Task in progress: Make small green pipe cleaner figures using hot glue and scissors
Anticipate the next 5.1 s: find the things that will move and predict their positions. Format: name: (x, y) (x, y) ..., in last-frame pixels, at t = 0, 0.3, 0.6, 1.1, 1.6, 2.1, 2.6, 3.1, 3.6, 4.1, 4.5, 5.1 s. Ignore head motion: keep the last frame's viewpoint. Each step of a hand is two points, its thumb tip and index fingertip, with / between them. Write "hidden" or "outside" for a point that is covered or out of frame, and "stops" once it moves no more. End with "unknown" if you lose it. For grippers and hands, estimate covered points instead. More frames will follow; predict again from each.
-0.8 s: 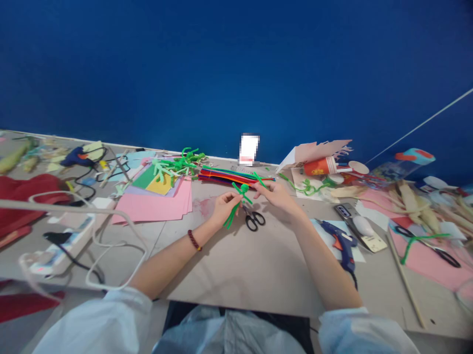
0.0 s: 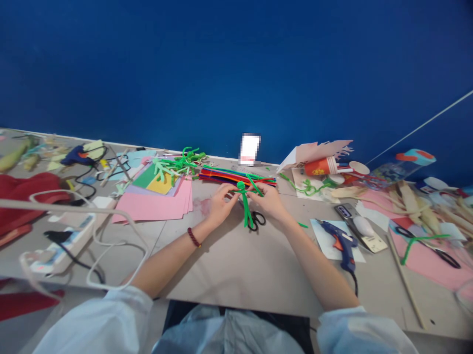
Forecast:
green pipe cleaner figure: (245, 203) (246, 200) (243, 200) (240, 201) (246, 200) (248, 199) (251, 201) (251, 202) (252, 202) (253, 203) (254, 205) (258, 200)
long green pipe cleaner: (259, 191) (257, 191) (261, 225) (253, 233) (256, 233) (259, 232) (266, 231) (271, 229) (271, 229) (276, 225) (276, 217) (280, 214)
left hand: (239, 194)/(239, 191) (237, 192)/(238, 191) (237, 192)/(238, 190) (238, 195)/(238, 195) (236, 189)/(237, 182) (238, 190)/(239, 185) (242, 195)/(240, 191) (241, 196)/(243, 191) (241, 196)/(241, 192) (242, 199)/(245, 192) (247, 204)/(250, 198) (250, 199)/(255, 194)
right hand: (249, 193)/(248, 192) (245, 192)/(246, 194) (242, 193)/(245, 195) (242, 194)/(245, 197) (244, 194)/(243, 197) (245, 194)/(244, 197) (246, 196)/(250, 201) (247, 197)/(250, 206) (246, 195)/(250, 204) (249, 198)/(250, 204) (251, 203)/(250, 205) (255, 196)/(257, 202)

